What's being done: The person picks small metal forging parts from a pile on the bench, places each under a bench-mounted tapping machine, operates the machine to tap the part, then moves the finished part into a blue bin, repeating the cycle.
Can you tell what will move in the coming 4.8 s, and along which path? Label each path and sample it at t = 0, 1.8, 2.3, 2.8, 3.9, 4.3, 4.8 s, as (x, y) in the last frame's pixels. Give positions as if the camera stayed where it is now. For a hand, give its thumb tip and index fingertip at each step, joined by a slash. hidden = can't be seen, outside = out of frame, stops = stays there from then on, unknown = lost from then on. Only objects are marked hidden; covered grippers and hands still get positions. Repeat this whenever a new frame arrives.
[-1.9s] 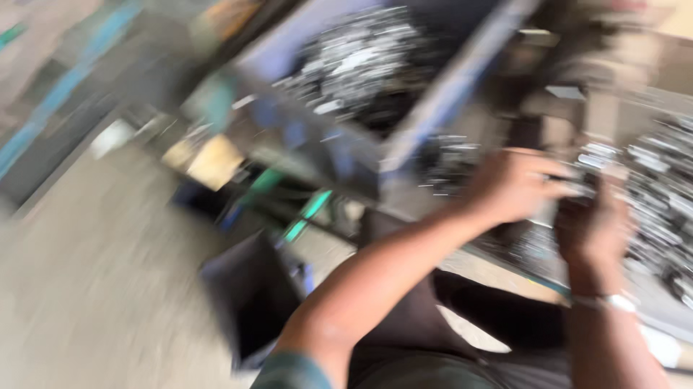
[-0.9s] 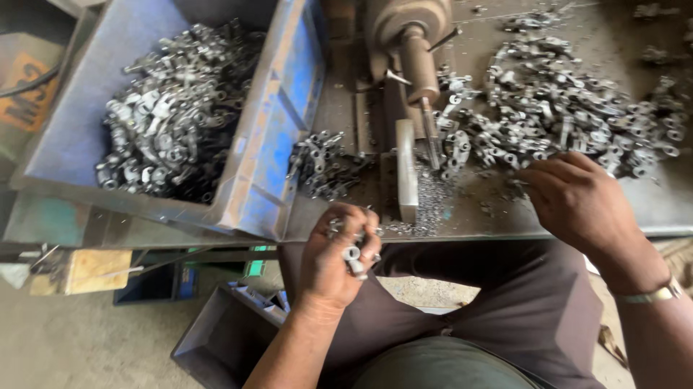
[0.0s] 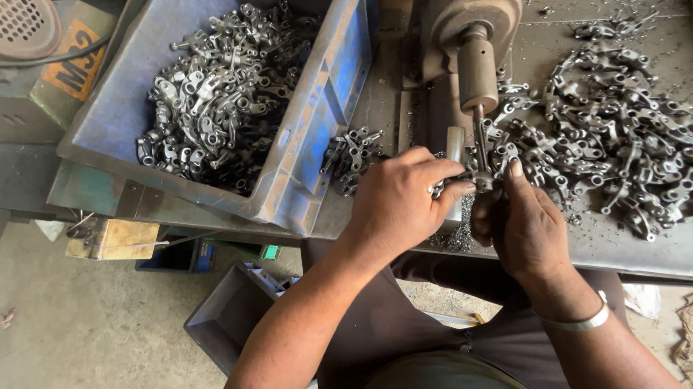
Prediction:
handful of small metal rocker arms: hidden hidden hidden hidden (478, 193) (472, 179) (466, 169)
left hand: (470, 188)/(460, 171) (249, 104)/(199, 37) (271, 69)/outside (306, 76)/(293, 24) (472, 194)/(460, 176) (470, 182)/(457, 162) (473, 174)/(466, 158)
right hand: (519, 166)/(488, 194) (523, 212)/(528, 199) unknown

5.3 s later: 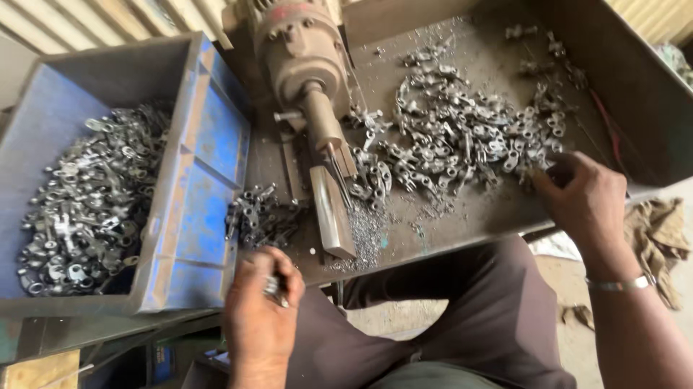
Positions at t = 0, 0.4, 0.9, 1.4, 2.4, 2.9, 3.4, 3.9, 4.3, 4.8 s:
handful of small metal rocker arms: (275, 289) (323, 282) (324, 210) (320, 197) (331, 256) (323, 214) (314, 189) (268, 311) (313, 320) (304, 342)
small metal rocker arm: (545, 173) (479, 184) (356, 201) (353, 183) hidden hidden hidden hidden hidden hidden
small metal rocker arm: hidden hidden hidden hidden (367, 228) (359, 206) (347, 180) hidden hidden hidden
left hand: (256, 257)/(274, 255) (346, 270)/(340, 260) (342, 209)/(330, 195) (337, 188)/(328, 176) (349, 247)/(334, 222) (346, 218)/(333, 200) (330, 183)/(319, 171) (247, 299)/(264, 285) (303, 297)/(308, 290) (304, 321)/(306, 312)
right hand: (536, 167)/(551, 159) (470, 193)/(489, 158) (364, 212)/(376, 178) (373, 153)/(360, 186) (385, 228)/(392, 222) (385, 202)/(381, 199) (363, 170)/(347, 185) (562, 83)/(573, 64) (486, 98)/(493, 79) (509, 87)/(514, 68)

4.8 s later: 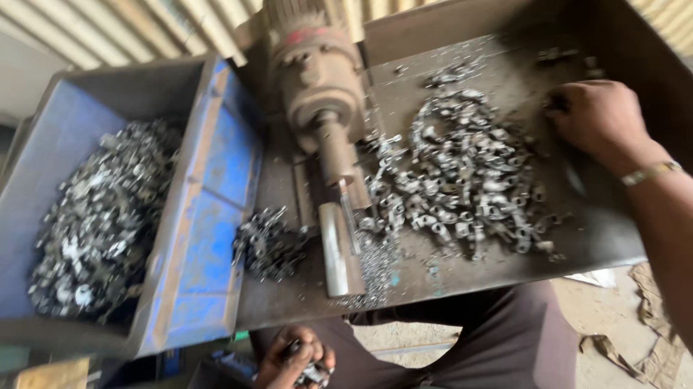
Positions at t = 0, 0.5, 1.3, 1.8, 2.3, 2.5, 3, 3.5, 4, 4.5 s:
handful of small metal rocker arms: (310, 367) (335, 284) (334, 236) (274, 341) (301, 342) (302, 315) (334, 263) (335, 247) (333, 232) hidden
small metal rocker arm: (554, 104) (377, 265) (371, 223) hidden hidden hidden hidden hidden hidden hidden
small metal rocker arm: hidden hidden hidden hidden hidden (435, 243) (372, 250) (372, 239) (363, 219) hidden
left hand: (310, 345)/(313, 336) (363, 290)/(345, 248) (355, 233)/(343, 219) (260, 329)/(271, 305) (300, 330)/(293, 319) (333, 306)/(322, 299) (357, 266)/(351, 243) (355, 246)/(343, 232) (352, 239)/(342, 224) (95, 251)/(53, 235)
right hand: (542, 111)/(549, 90) (390, 243)/(386, 182) (390, 194)/(375, 222) (516, 245)/(523, 224) (521, 232)/(527, 201) (449, 256)/(450, 215) (387, 259)/(402, 211) (390, 200)/(387, 245) (381, 197)/(374, 237) (433, 227)/(437, 212)

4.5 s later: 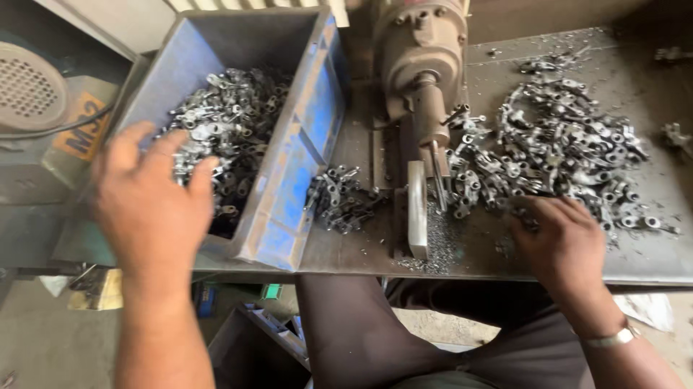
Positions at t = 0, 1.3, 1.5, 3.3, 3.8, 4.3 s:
handful of small metal rocker arms: (522, 216) (439, 187) (436, 244) hidden (371, 279) (414, 319)
small metal rocker arm: hidden hidden hidden hidden (564, 230) (535, 217)
left hand: (217, 163)/(193, 139) (426, 187)/(419, 173) (437, 235)/(431, 222) unknown
right hand: (508, 212)/(517, 197) (467, 174)/(447, 192) (464, 220)/(446, 253) unknown

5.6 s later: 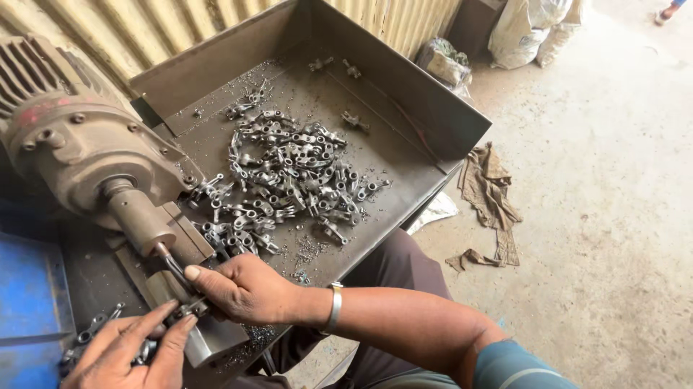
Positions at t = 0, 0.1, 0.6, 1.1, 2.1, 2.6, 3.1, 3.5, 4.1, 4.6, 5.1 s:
handful of small metal rocker arms: (149, 346) (146, 347) (148, 328) outside outside outside (165, 345) (149, 343) (152, 325) (153, 321) outside
small metal rocker arm: (192, 310) (192, 307) (195, 290) outside hidden hidden hidden hidden hidden hidden hidden
small metal rocker arm: hidden hidden hidden hidden (312, 232) (283, 285) (210, 296) (189, 304) (187, 288) (196, 284) hidden
left hand: (187, 321)/(171, 302) (183, 319)/(167, 302) (181, 299)/(165, 294) (269, 386)/(244, 369) (252, 372)/outside outside (189, 321)/(173, 304) (189, 309)/(167, 296) (179, 297)/(163, 287) (183, 300)/(169, 292) outside
right hand: (194, 271)/(230, 312) (190, 269)/(222, 310) (184, 251)/(199, 306) (246, 353)/(281, 371) (314, 242)/(320, 231) (293, 291)/(288, 270) (227, 301)/(230, 268) (197, 268)/(214, 311) (179, 261)/(186, 280) (194, 249)/(207, 297) (338, 206)/(349, 186)

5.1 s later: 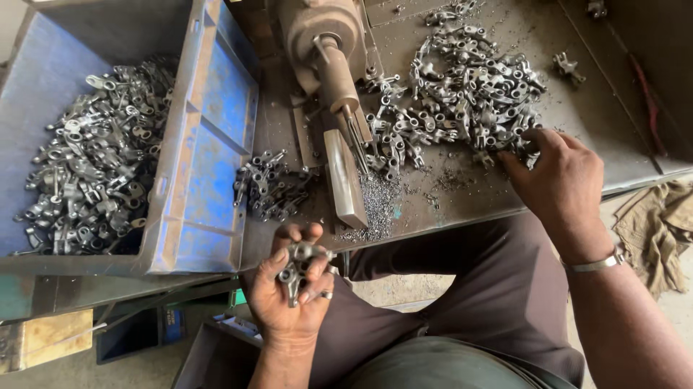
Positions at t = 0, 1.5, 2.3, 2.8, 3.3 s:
handful of small metal rocker arms: (300, 268) (320, 177) (326, 201) (336, 227) hidden
small metal rocker arm: (522, 151) (364, 161) (362, 188) hidden hidden
left hand: (282, 256)/(293, 240) (355, 169)/(339, 148) (342, 196)/(342, 183) (346, 233)/(335, 213) (63, 40)/outside
right hand: (507, 156)/(532, 140) (383, 125)/(373, 170) (368, 155)/(372, 185) (547, 180)/(546, 146) (479, 187)/(481, 173)

